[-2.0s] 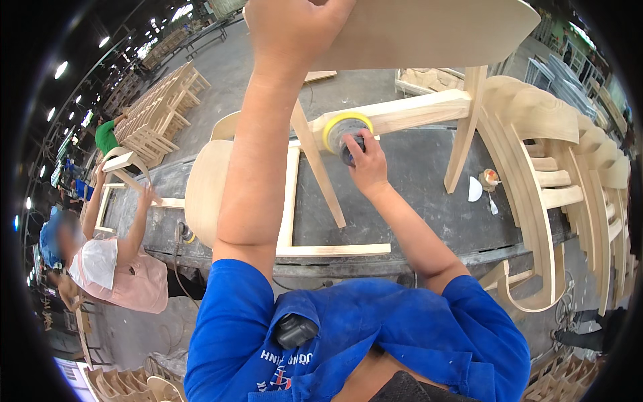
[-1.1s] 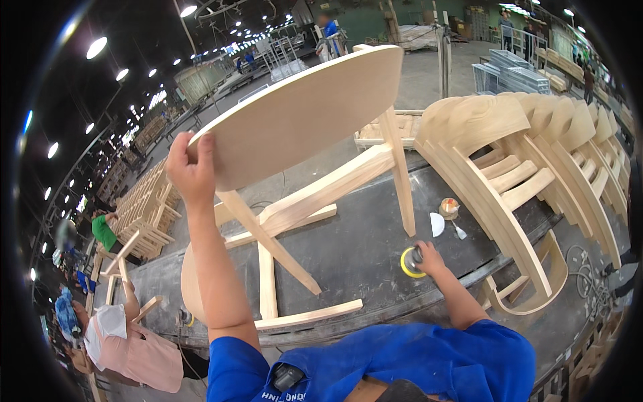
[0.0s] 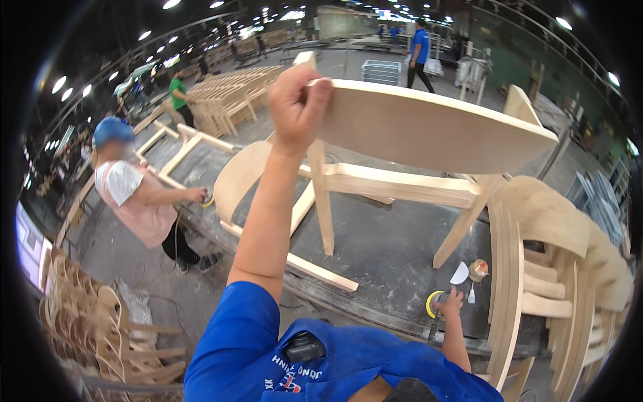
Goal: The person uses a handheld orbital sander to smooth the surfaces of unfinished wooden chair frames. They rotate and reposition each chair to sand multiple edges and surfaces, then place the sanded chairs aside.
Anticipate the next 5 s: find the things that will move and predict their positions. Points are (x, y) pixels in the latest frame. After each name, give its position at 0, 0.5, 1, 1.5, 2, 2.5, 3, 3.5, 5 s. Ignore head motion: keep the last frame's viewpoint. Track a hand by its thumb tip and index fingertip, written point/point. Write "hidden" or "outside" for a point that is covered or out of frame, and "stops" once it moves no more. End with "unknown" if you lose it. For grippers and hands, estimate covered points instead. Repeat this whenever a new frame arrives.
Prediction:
wooden chair frame with curved backrest: (402, 181) (374, 194) (343, 210) (344, 222) (344, 240) (310, 251) (324, 260) (373, 275) (423, 265)
left hand: (330, 78)/(318, 89) (347, 117)/(318, 112) (289, 189)/(270, 132) (278, 224)/(261, 146) (261, 221)/(271, 163) (248, 215)/(277, 181) (270, 227)/(277, 188) (260, 215)/(271, 184) (234, 243)/(245, 217)
right hand: (438, 303)/(455, 285) (503, 228)/(568, 185) (475, 263)/(549, 244) (491, 313)/(548, 302) (486, 349)/(521, 362) (393, 324)/(433, 350) (391, 329)/(421, 355) (450, 331)/(540, 340) (447, 338)/(523, 322)

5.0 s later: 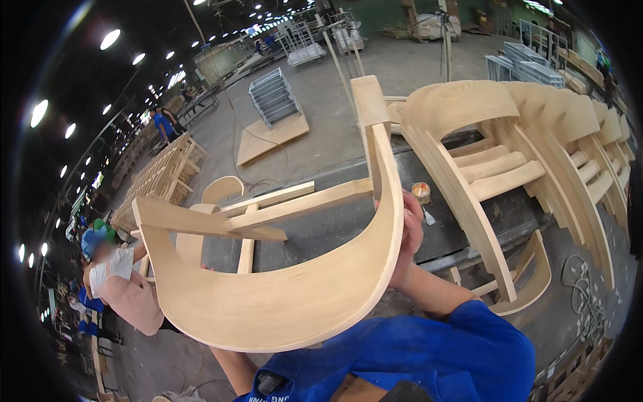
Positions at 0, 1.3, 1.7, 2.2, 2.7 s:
wooden chair frame with curved backrest: (296, 221) (220, 208) (220, 188) (202, 183) (226, 179)
left hand: (184, 283)/(186, 263) (158, 256)/(141, 253) (129, 247)/(126, 247) (122, 255)/(124, 250) (209, 260)/(224, 252)
right hand: (344, 267)/(403, 211) (288, 173)/(296, 133) (254, 195)/(264, 179) (232, 172)/(243, 159) (218, 152)/(220, 129)

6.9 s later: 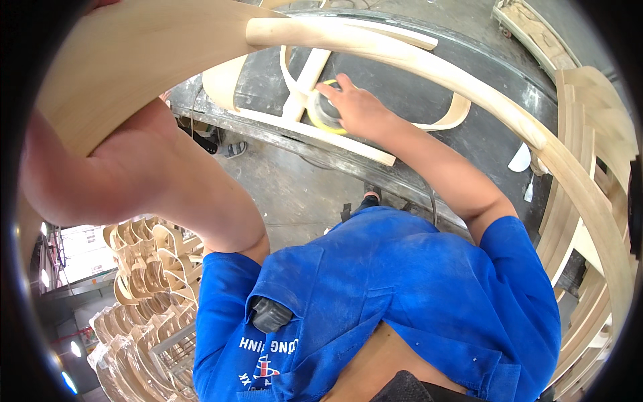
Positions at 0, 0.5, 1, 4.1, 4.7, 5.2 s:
wooden chair frame with curved backrest: hidden (358, 41) (277, 16) (391, 6) (444, 36) outside
orbital sander with yellow pad: (328, 108) (290, 79) (408, 132) (467, 181) stops
right hand: (347, 119)/(322, 89) (305, 82)/(281, 62) (420, 147)/(411, 116) (381, 20)/outside (388, 46)/(403, 10) unknown

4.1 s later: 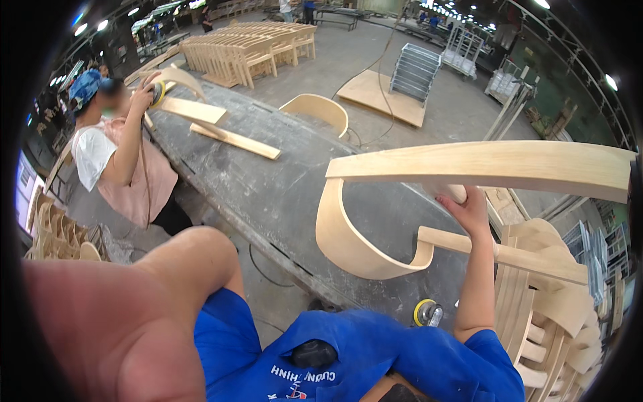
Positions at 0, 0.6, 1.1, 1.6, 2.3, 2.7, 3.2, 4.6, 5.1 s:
wooden chair frame with curved backrest: (447, 191) (460, 215) (498, 187) (460, 188) (558, 269) (535, 257) (525, 247) (526, 272) (505, 245)
right hand: (439, 199)/(449, 179) (440, 220)/(457, 200) (501, 179)/(517, 159) (473, 171)/(464, 160) (607, 304)/(605, 297) unknown

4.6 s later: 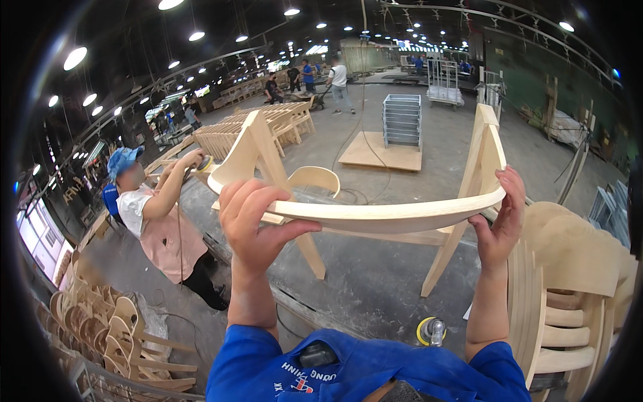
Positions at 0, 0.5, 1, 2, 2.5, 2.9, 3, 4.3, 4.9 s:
wooden chair frame with curved backrest: (372, 226) (366, 217) (367, 214) (358, 196) (360, 200) (358, 193) (350, 190) (285, 207) (348, 238)
left hand: (319, 228)/(282, 198) (277, 171)/(255, 149) (270, 129)/(262, 122) (284, 145)/(267, 136) (276, 188)/(251, 179) (263, 194)/(240, 187) (258, 187)/(236, 180) (211, 220)/(190, 210) (241, 244)/(241, 245)
right hand: (463, 219)/(500, 178) (469, 190)/(503, 154) (439, 261)/(441, 252) (424, 193)/(420, 199) (367, 201)/(361, 200) (357, 196)/(353, 197) (355, 193)/(351, 196) (312, 210)/(314, 203) (381, 254)/(386, 250)

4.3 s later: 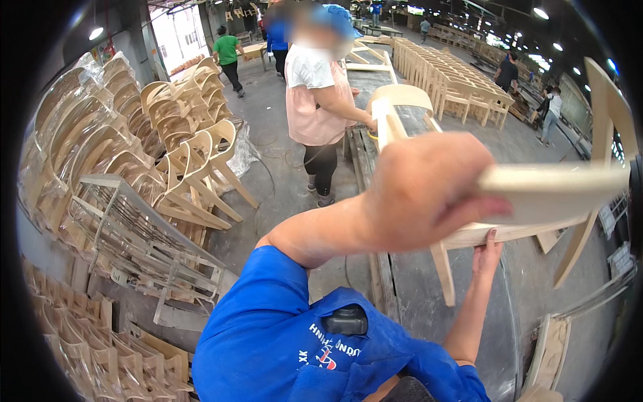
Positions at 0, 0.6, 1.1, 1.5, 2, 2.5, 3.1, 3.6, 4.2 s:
wooden chair frame with curved backrest: (502, 226) (498, 290) (461, 270) (459, 251) (456, 247) (449, 239) (447, 227) stops
left hand: (494, 213)/(486, 172) (427, 207)/(423, 205) (414, 200)/(412, 199) (423, 184)/(423, 178) (420, 184)/(422, 177) (418, 176)/(418, 173) (420, 151)/(413, 155) (409, 137)/(403, 140) (416, 151)/(413, 140)
right hand: (493, 229)/(495, 222) (488, 317)/(492, 314) (452, 309)/(452, 313) (450, 287)/(448, 292) (443, 282)/(441, 287) (399, 345)/(405, 342) (398, 326)/(402, 320) (409, 300)/(411, 295) (454, 355)/(461, 356)

